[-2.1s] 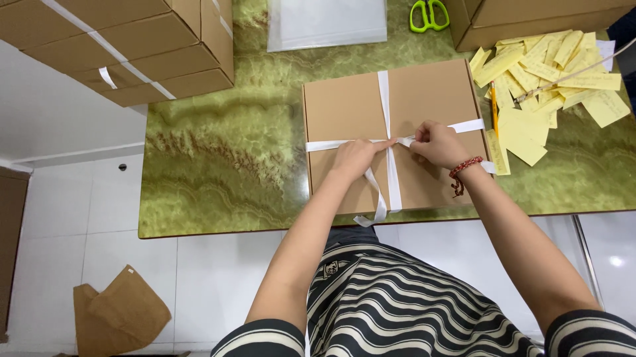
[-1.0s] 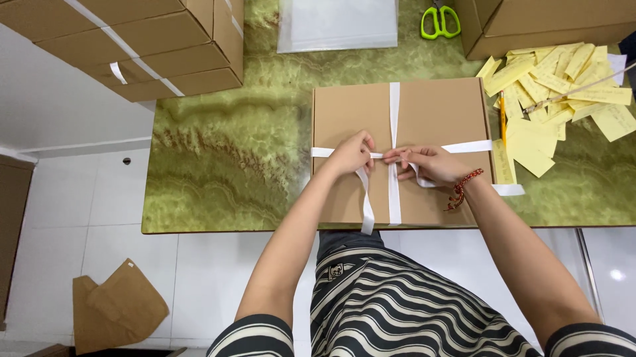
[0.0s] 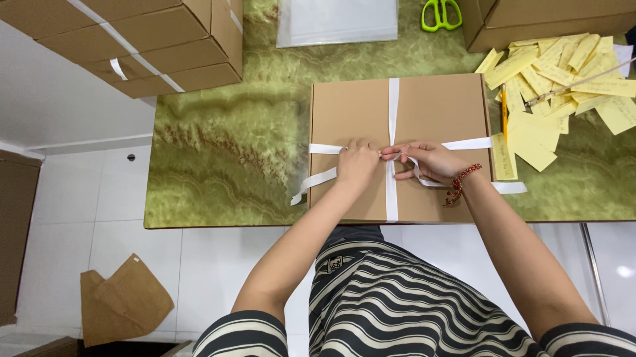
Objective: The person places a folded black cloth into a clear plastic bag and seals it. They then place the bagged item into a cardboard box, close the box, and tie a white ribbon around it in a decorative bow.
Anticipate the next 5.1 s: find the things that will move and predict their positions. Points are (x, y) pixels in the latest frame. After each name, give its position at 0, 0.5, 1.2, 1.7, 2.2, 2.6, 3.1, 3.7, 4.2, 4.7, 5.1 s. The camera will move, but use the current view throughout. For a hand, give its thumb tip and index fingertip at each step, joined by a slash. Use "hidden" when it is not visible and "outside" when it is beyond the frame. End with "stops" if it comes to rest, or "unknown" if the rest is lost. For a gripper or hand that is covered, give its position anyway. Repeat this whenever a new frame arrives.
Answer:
flat brown cardboard box: (399, 150) (399, 150) (397, 165) (405, 168) (406, 178) stops
white ribbon: (390, 153) (390, 153) (388, 166) (396, 168) (397, 183) (397, 182) (398, 180) (396, 173) stops
left hand: (371, 156)/(369, 151) (377, 145)/(369, 163) (384, 148)/(379, 156) (396, 135)/(388, 150) (406, 162)/(396, 174) (403, 166)/(404, 172) (403, 169)/(408, 168) (398, 174)/(408, 165) (405, 175)/(409, 165) (410, 178)/(407, 166) (405, 173)/(407, 165)
right hand: (401, 148)/(401, 162) (402, 146)/(402, 161) (408, 160)/(390, 166) (420, 148)/(418, 173) (415, 162)/(415, 184) (408, 169)/(404, 182) (410, 173)/(401, 174) (403, 176)/(390, 168) (399, 176)/(389, 170) (400, 176)/(409, 172) (399, 177)/(410, 170)

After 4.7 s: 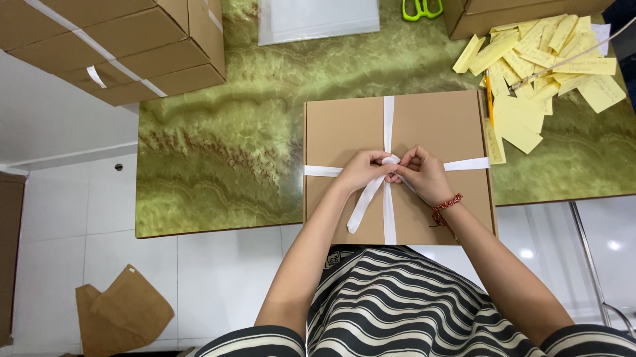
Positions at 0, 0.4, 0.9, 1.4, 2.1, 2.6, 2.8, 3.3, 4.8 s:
left hand: (401, 169)/(397, 157) (395, 164)/(397, 156) (395, 164)/(399, 157) (390, 161)/(396, 154) (390, 174)/(402, 170) (392, 169)/(404, 151) (390, 171)/(403, 153) (393, 171)/(407, 150) (377, 176)/(381, 154)
right hand: (391, 167)/(400, 163) (390, 169)/(400, 161) (393, 166)/(402, 152) (392, 173)/(395, 157) (405, 161)/(408, 154) (406, 167)/(402, 170) (404, 168)/(400, 169) (401, 163)/(400, 163) (422, 164)/(423, 156)

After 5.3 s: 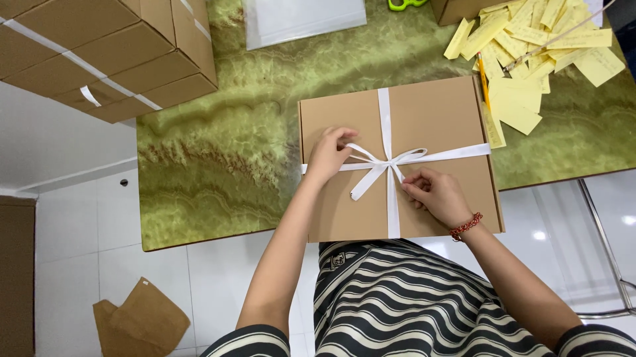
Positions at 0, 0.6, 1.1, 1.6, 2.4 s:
left hand: (350, 150)/(357, 133) (365, 133)/(372, 123) (380, 132)/(380, 124) (369, 142)/(359, 133) (375, 184)/(372, 176)
right hand: (407, 189)/(406, 185) (409, 188)/(406, 184) (394, 186)/(399, 186) (383, 164)/(387, 161) (385, 160)/(387, 158)

